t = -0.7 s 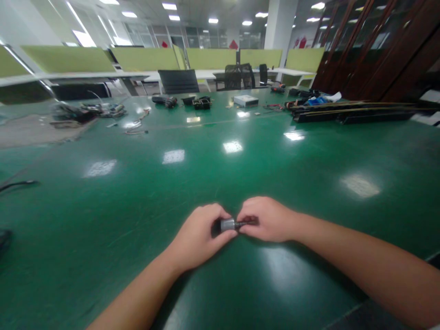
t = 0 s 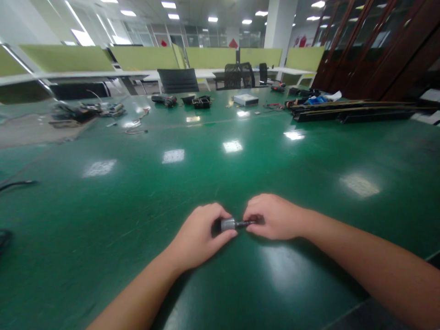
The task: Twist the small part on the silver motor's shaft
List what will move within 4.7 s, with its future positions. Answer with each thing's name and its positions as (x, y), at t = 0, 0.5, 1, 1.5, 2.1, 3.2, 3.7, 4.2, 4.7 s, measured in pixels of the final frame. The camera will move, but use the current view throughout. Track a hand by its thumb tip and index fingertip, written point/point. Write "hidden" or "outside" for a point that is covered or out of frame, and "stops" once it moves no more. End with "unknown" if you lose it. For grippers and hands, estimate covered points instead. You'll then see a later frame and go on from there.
right hand: (250, 230)/(249, 228) (264, 223)/(261, 223) (263, 225)/(259, 224) (242, 229)/(236, 226) (245, 227)/(238, 225) (244, 228)/(241, 225) (252, 226)/(250, 225) (264, 221)/(259, 219) (248, 230)/(245, 226)

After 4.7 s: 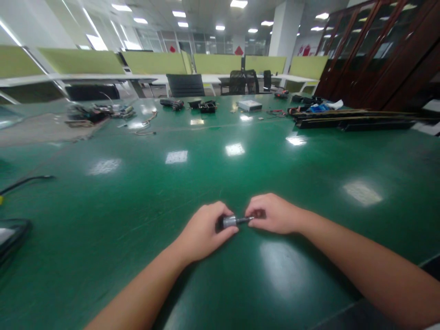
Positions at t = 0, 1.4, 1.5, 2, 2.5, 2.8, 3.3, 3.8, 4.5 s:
right hand: (251, 225)/(248, 221) (252, 230)/(244, 226) (251, 229)/(244, 224) (245, 221)/(240, 217) (242, 221)/(237, 218) (241, 221)/(238, 219) (245, 221)/(241, 219) (250, 222)/(249, 218) (257, 219)/(255, 217)

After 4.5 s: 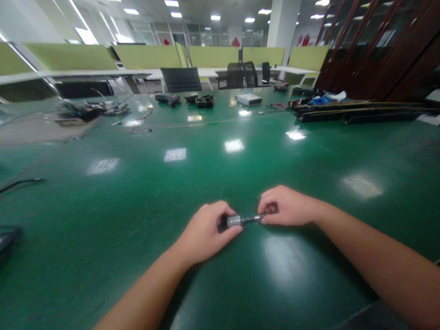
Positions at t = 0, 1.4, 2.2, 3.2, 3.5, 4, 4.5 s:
right hand: (263, 223)/(261, 220) (254, 225)/(246, 216) (252, 226)/(247, 222) (256, 224)/(250, 221) (254, 226)/(252, 222) (269, 221)/(266, 220) (268, 221)/(265, 220)

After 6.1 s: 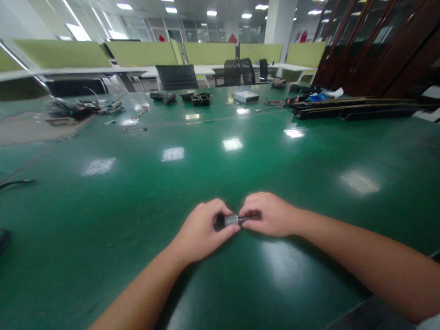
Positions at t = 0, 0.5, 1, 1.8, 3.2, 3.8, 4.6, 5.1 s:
right hand: (244, 225)/(241, 221) (248, 225)/(245, 223) (254, 224)/(252, 223) (265, 222)/(261, 220) (249, 226)/(242, 221) (247, 228)/(242, 222) (255, 225)/(253, 223) (263, 222)/(259, 221)

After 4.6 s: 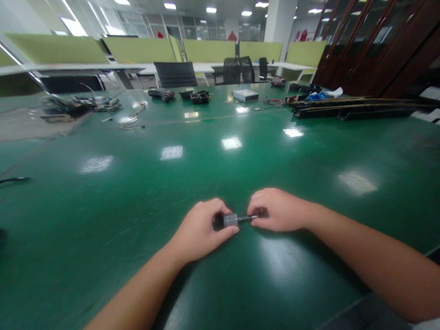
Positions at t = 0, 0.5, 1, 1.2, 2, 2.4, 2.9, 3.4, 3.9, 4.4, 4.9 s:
right hand: (254, 223)/(252, 221) (262, 221)/(258, 219) (249, 226)/(247, 223) (244, 226)/(244, 221) (246, 224)/(240, 221) (246, 224)/(240, 221) (245, 225)/(239, 220) (244, 226)/(239, 221) (248, 224)/(245, 221) (253, 222)/(252, 219) (265, 218)/(263, 216)

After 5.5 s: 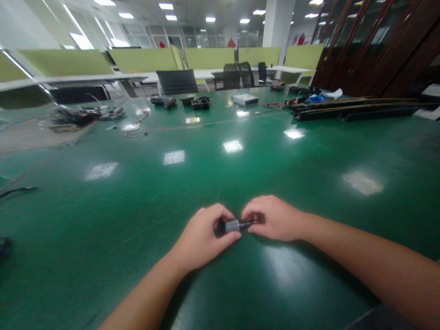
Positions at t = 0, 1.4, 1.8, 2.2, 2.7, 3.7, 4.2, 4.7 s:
right hand: (250, 230)/(244, 225) (250, 231)/(246, 228) (254, 229)/(251, 227) (270, 222)/(265, 220) (262, 225)/(258, 223) (244, 231)/(238, 228) (245, 230)/(241, 229) (248, 229)/(244, 228)

